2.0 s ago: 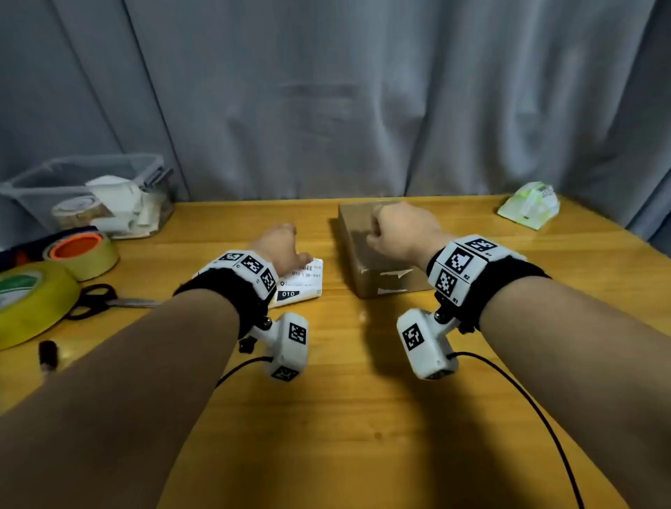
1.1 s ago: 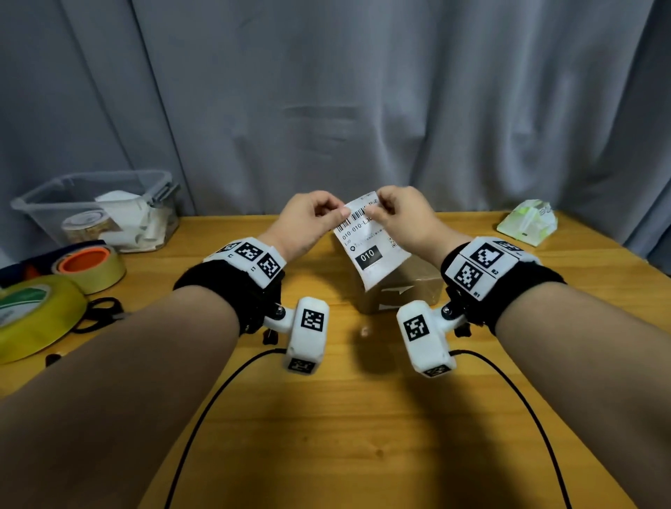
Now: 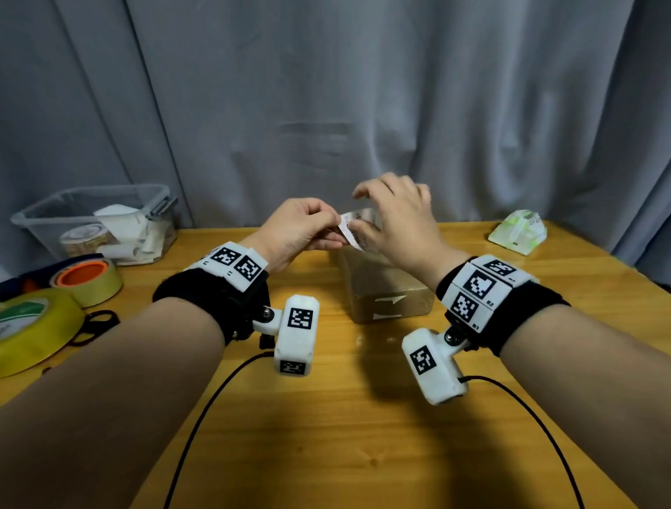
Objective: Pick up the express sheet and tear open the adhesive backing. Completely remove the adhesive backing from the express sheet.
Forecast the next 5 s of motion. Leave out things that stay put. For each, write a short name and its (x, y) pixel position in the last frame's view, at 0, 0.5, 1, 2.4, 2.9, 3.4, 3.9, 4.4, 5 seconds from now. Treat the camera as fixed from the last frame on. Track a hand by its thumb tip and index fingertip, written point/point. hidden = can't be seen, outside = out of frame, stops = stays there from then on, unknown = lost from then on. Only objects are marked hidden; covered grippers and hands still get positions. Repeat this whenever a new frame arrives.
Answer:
white printed shipping label: (351, 230) (358, 210) (356, 210) (352, 235) (351, 224) (354, 236) (356, 233) (362, 225) (364, 235)
left hand: (340, 217)/(341, 221) (352, 214)/(359, 218) (354, 216)/(361, 220) (355, 218)/(360, 224) (354, 222)/(359, 230) (360, 223)/(363, 228) (350, 229)/(358, 238) (363, 221)/(364, 235) (358, 234)/(359, 240)
right hand: (351, 221)/(356, 201) (355, 223)/(348, 210) (357, 226)/(349, 213) (356, 224)/(351, 215) (357, 234)/(348, 224) (361, 223)/(356, 217) (356, 226)/(359, 235) (362, 220)/(357, 227) (372, 226)/(365, 237)

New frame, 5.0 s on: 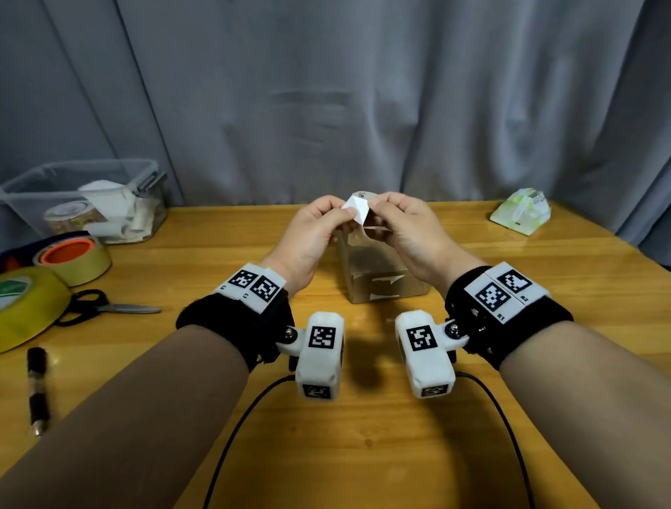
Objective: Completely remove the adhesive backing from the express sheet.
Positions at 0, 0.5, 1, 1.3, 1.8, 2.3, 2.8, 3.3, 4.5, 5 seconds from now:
left hand: (354, 209)/(356, 216) (363, 213)/(367, 220) (371, 219)/(366, 227) (366, 225)/(365, 230) (363, 224)/(357, 225) (368, 219)/(362, 222) (366, 222)/(362, 222) (355, 221)/(358, 224) (353, 222)/(338, 233) (333, 227)/(319, 239)
right hand: (370, 201)/(362, 212) (367, 217)/(361, 224) (370, 212)/(364, 227) (372, 211)/(367, 227) (365, 224)/(363, 230) (368, 212)/(361, 223) (369, 210)/(359, 222) (360, 223)/(359, 233) (366, 223)/(361, 235) (369, 220)/(362, 230)

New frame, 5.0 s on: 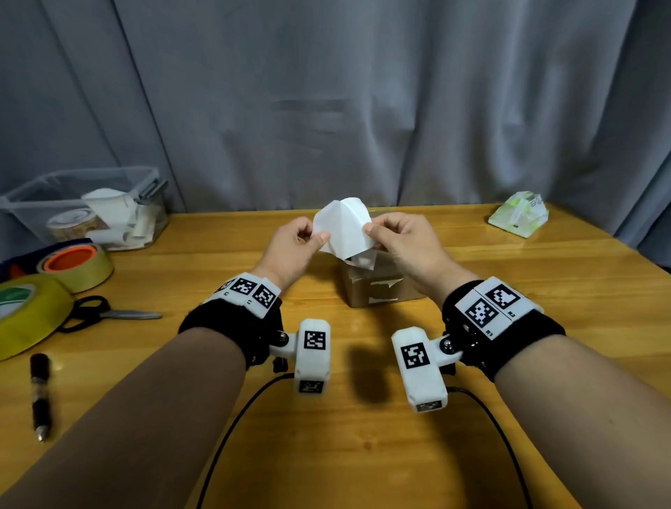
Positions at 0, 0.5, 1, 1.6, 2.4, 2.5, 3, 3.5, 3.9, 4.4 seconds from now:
white printed shipping label: (356, 228) (356, 228) (361, 218) (365, 217) (379, 219) (383, 219) (373, 218) (376, 219) (376, 221) (389, 215)
white label backing paper: (329, 227) (328, 240) (334, 226) (332, 225) (336, 217) (338, 219) (326, 226) (324, 228) (321, 235) (329, 220)
left hand: (331, 231)/(317, 243) (346, 212)/(341, 214) (340, 194)/(337, 208) (318, 196)/(313, 211) (334, 213)/(315, 199) (336, 216)/(309, 191) (318, 221)/(304, 201) (306, 224)/(304, 215) (299, 233)/(300, 226) (295, 224)/(307, 205)
right hand: (366, 225)/(360, 234) (366, 224)/(350, 209) (360, 196)/(358, 209) (369, 194)/(370, 212) (389, 198)/(385, 217) (395, 199)/(392, 220) (386, 193)/(390, 217) (395, 195)/(395, 217) (399, 197)/(397, 214) (418, 195)/(416, 209)

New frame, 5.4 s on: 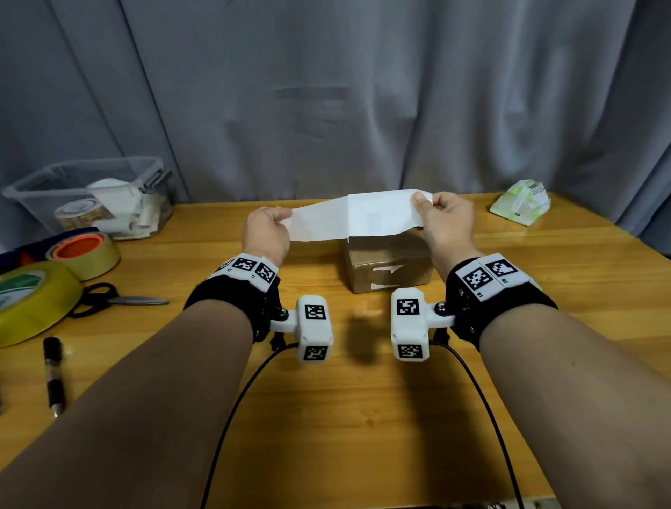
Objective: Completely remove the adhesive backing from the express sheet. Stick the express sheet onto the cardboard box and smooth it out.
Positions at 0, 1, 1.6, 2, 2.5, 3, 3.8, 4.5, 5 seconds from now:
white printed shipping label: (384, 213) (395, 203) (382, 212) (395, 201) (355, 179) (358, 219) (369, 243) stops
white label backing paper: (316, 220) (289, 250) (304, 298) stops
brown cardboard box: (385, 254) (385, 254) (385, 254) (385, 254) (385, 239) (377, 263) (376, 280) stops
left hand: (271, 229)/(289, 212) (277, 247)/(282, 215) (348, 229)/(334, 204) (372, 212)/(367, 215) (341, 202)/(344, 198) (342, 236)/(344, 233) (356, 242)/(351, 244) (353, 234)/(348, 240) (358, 233)/(356, 236)
right hand: (415, 192)/(418, 210) (417, 181)/(418, 204) (401, 191)/(402, 207) (402, 189)/(412, 205) (404, 197)/(399, 206) (387, 252)/(387, 237) (377, 271)/(373, 266) (374, 272)/(364, 263) (376, 269)/(365, 261)

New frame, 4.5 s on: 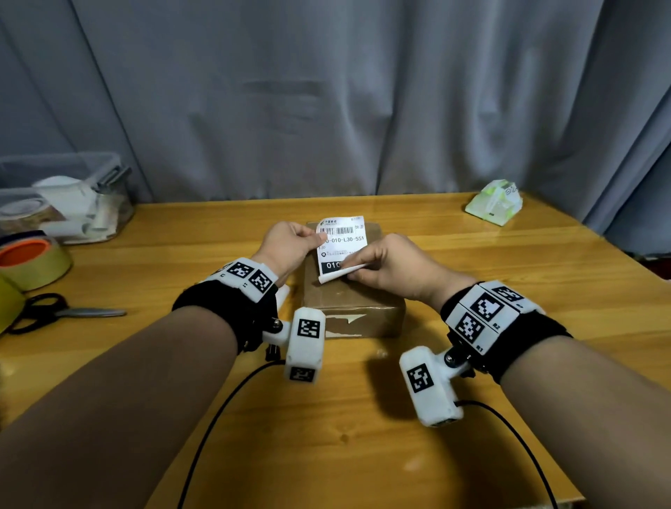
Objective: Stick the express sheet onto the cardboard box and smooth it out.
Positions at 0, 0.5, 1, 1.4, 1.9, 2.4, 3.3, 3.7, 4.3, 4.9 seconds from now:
left hand: (326, 236)/(322, 243) (333, 236)/(330, 239) (338, 240)/(337, 245) (334, 243)/(324, 244) (351, 266)/(326, 217) (327, 251)/(306, 239) (323, 270)/(323, 254) (323, 264)/(323, 253) (345, 267)/(344, 251) (344, 273)/(348, 248)
right hand: (349, 276)/(338, 267) (351, 273)/(339, 265) (349, 272)/(339, 267) (350, 277)/(339, 271) (345, 253)/(351, 249) (344, 273)/(330, 253) (332, 325)/(335, 249) (341, 323)/(317, 276) (348, 261)/(346, 250) (348, 264)/(348, 243)

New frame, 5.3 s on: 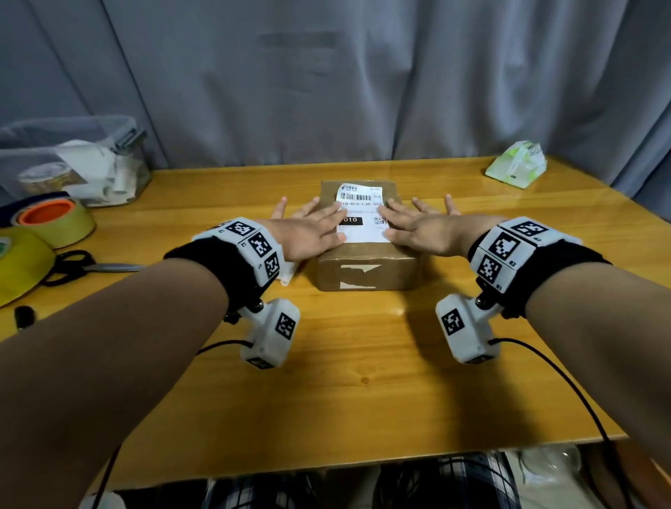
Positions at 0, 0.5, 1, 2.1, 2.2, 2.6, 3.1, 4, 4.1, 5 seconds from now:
left hand: (344, 235)/(346, 211) (372, 237)/(361, 206) (374, 240)/(354, 193) (330, 197)/(330, 186) (333, 193)/(330, 186) (347, 205)/(347, 188) (357, 208)/(357, 188) (351, 243)/(340, 193) (350, 237)/(339, 195) (335, 213)/(334, 198)
right hand: (384, 231)/(378, 210) (371, 224)/(364, 211) (362, 213)/(358, 194) (352, 195)/(365, 182) (354, 195)/(374, 180) (354, 203)/(359, 186) (360, 199)/(359, 178) (355, 241)/(368, 195) (355, 229)/(368, 196) (328, 225)/(350, 200)

